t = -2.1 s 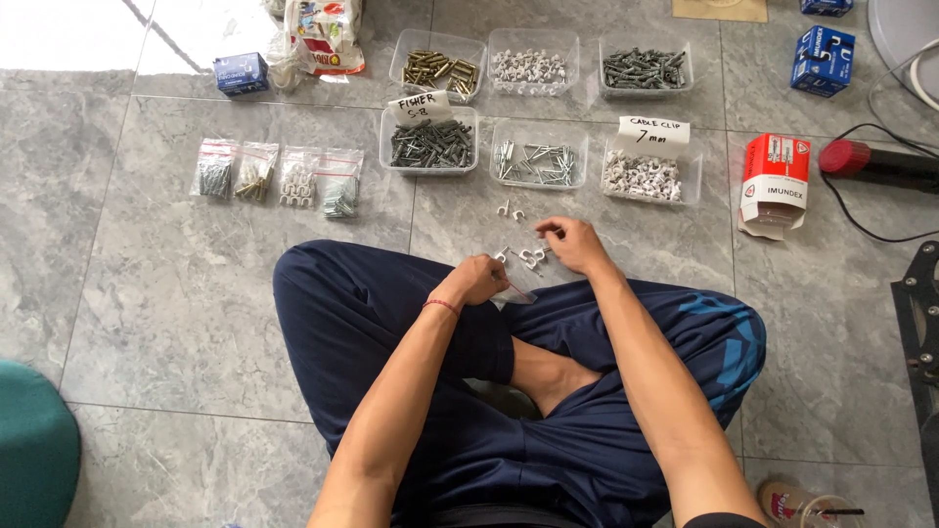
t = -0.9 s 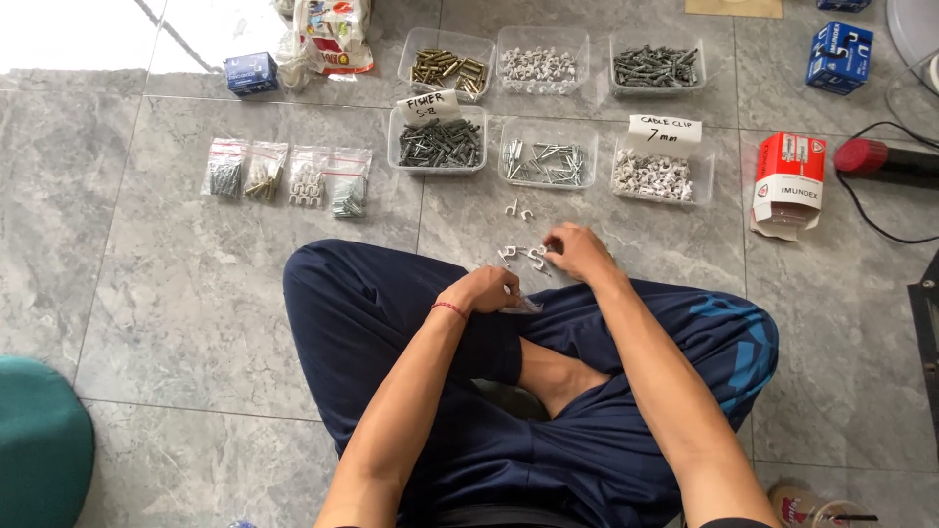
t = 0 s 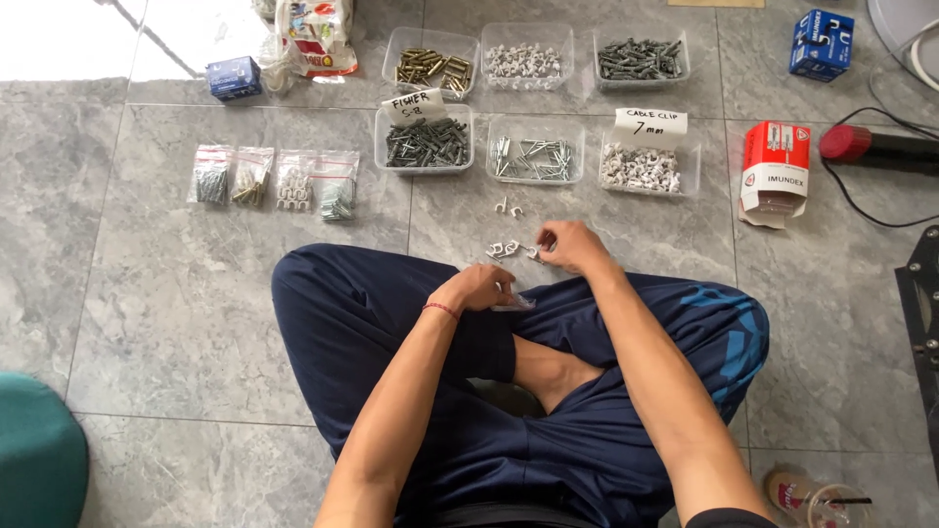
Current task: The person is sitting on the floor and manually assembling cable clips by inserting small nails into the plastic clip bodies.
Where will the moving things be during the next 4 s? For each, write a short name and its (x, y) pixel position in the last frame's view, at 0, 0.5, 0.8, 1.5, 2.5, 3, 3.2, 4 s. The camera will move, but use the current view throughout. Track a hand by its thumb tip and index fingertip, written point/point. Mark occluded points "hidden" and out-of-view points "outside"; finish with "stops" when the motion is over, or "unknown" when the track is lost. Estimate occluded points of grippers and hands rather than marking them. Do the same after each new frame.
small clear zip bag with red seal: (514, 301) (516, 302) (515, 300) (514, 269) (512, 271) (512, 272) stops
white cable clip with nail: (543, 246) (576, 248) (595, 249) (595, 249) (576, 249) (576, 247) (578, 247) (567, 246)
white cable clip with nail: (533, 254) (533, 254) (534, 252) (580, 240) hidden hidden hidden hidden
left hand: (508, 304)/(505, 298) (515, 305)/(513, 295) (513, 303)/(510, 294) (504, 272)/(511, 261) (508, 273)/(512, 264) (510, 272)/(514, 265) (514, 268)/(517, 266) (518, 276)/(518, 271)
right hand: (542, 256)/(541, 246) (538, 254)/(541, 237) (532, 259)/(537, 249) (597, 229)/(604, 225) (579, 249)/(589, 251) (581, 250)/(588, 253) (580, 246)/(585, 253) (566, 244)/(565, 241)

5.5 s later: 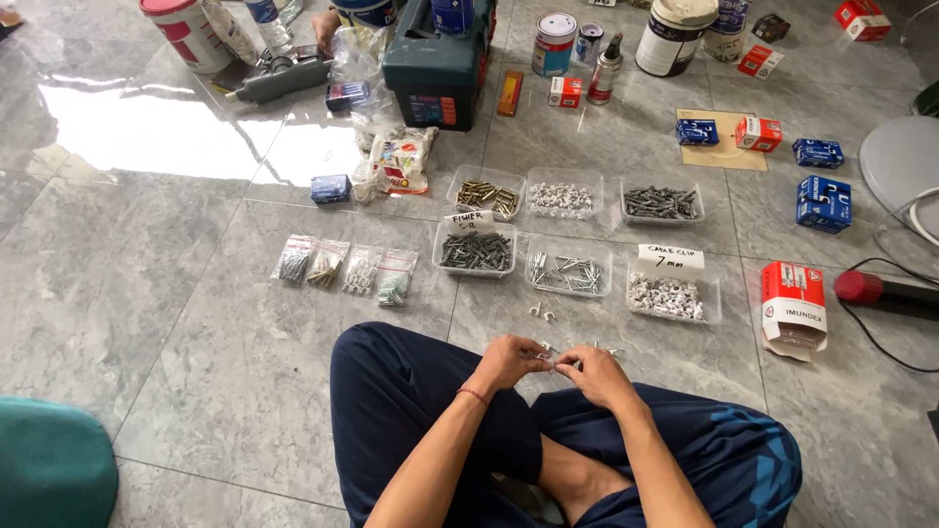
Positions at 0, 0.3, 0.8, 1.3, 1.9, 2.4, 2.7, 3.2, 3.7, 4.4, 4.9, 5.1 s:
small clear zip bag with red seal: (547, 364) (548, 366) (548, 361) (543, 352) (542, 355) (542, 338) (543, 340) (551, 338) (539, 335) (542, 336) stops
white cable clip with nail: (555, 364) hidden hidden hidden hidden hidden hidden hidden hidden (538, 350) stops
left hand: (549, 370)/(546, 356) (547, 376)/(551, 358) (546, 369)/(543, 359) (545, 350)/(545, 345) (544, 352)/(542, 344) (541, 345)/(538, 338) (542, 342)/(539, 337) (543, 346)/(538, 340) (535, 351)/(535, 338) (534, 343)/(532, 331) (531, 335)/(533, 332) (538, 349)/(536, 334)
right hand: (562, 369)/(558, 371) (558, 372)/(557, 373) (557, 369)/(554, 366) (547, 357)/(543, 359) (548, 359)/(544, 354) (553, 354)/(551, 346) (549, 362)/(545, 353) (549, 356)/(546, 348) (551, 352)/(549, 350) (559, 343)/(558, 336) (575, 333)/(569, 328) (572, 336)/(566, 332)

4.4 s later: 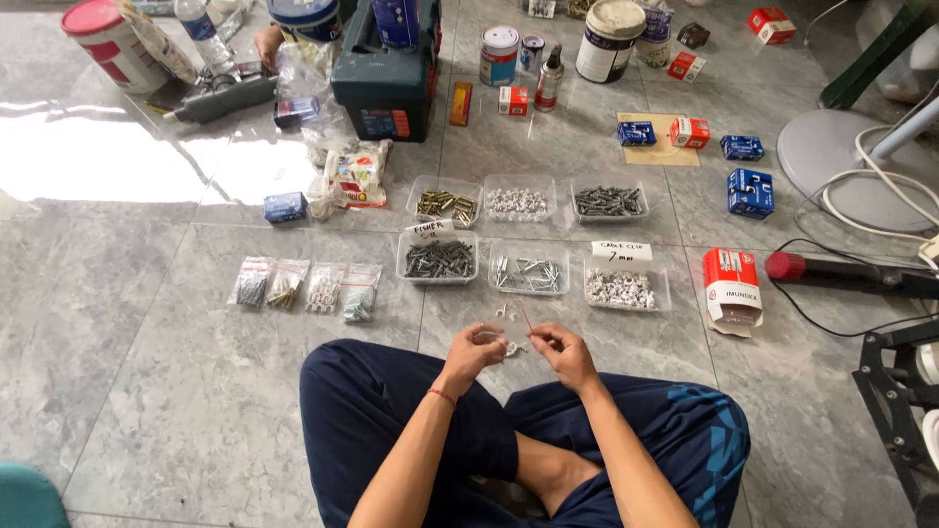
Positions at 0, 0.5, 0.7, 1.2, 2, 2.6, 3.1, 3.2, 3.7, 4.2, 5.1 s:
white cable clip with nail: hidden hidden hidden hidden hidden (578, 351) (579, 347) (578, 345) (576, 331) (570, 323) (528, 341)
left hand: (506, 342)/(503, 331) (503, 334)/(504, 332) (511, 348)/(507, 334) (510, 353)/(508, 335) (506, 330)/(508, 328) (510, 332)/(511, 323) (511, 335)/(514, 329) (512, 335)/(513, 328) (513, 341)/(514, 334) (517, 350)/(512, 341) (526, 357)/(518, 347)
right hand: (530, 340)/(528, 333) (544, 330)/(538, 325) (542, 332)/(536, 329) (540, 334)/(535, 330) (570, 331)/(570, 321) (578, 355)/(581, 350) (584, 354)/(584, 351) (583, 353)/(584, 349) (581, 338)/(584, 336) (572, 327)/(578, 324) (533, 342)/(541, 336)

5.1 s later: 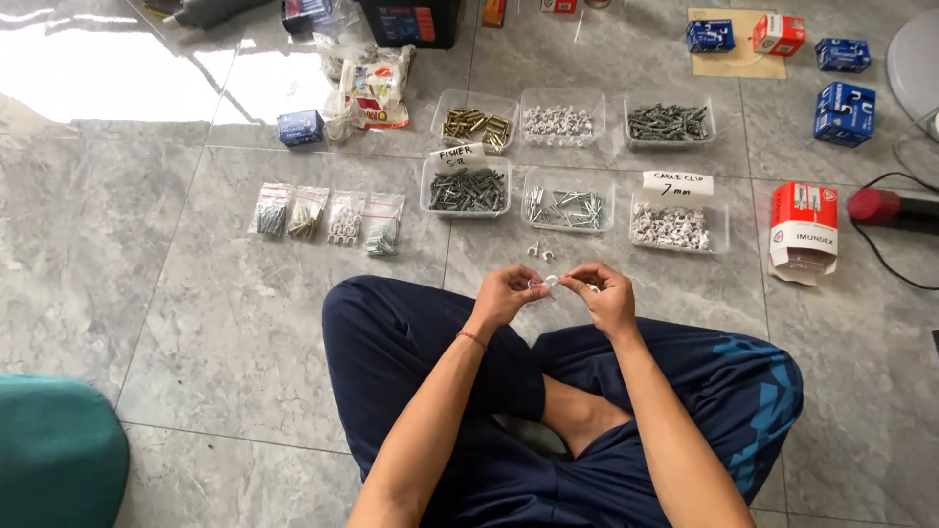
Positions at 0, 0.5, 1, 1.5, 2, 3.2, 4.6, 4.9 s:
left hand: (549, 296)/(541, 284) (547, 297)/(540, 281) (547, 296)/(538, 279) (548, 298)/(544, 280) (548, 288)/(547, 280) (543, 278)/(537, 270) (544, 293)/(538, 275) (546, 293)/(542, 284)
right hand: (558, 281)/(567, 275) (554, 281)/(564, 275) (550, 286)/(556, 283) (551, 287)/(553, 284) (552, 285)/(549, 283) (537, 300)/(540, 294) (552, 282)/(552, 278) (551, 284)/(550, 280)

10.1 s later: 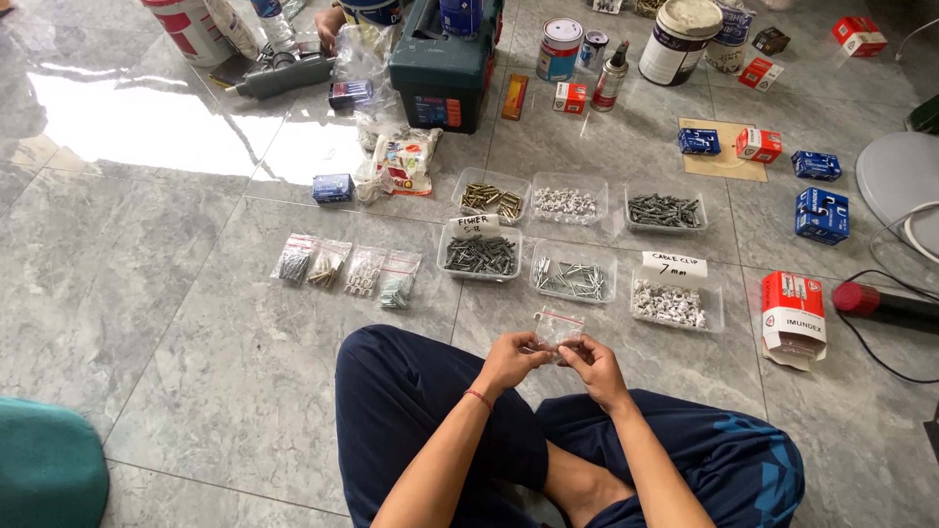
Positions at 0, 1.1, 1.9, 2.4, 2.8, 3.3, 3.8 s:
small clear zip bag with red seal: (558, 330) (555, 343) (548, 354) (547, 348) (543, 340) stops
left hand: (550, 358)/(547, 350) (555, 347)/(553, 341) (556, 344)/(559, 341) (557, 336)/(562, 334) (540, 322)/(546, 322) stops
right hand: (560, 350)/(558, 345) (544, 372)/(546, 350) (540, 378)/(542, 365) (542, 374)/(541, 362) (556, 365)/(559, 353) (582, 371)/(587, 349) (590, 367)/(591, 354)

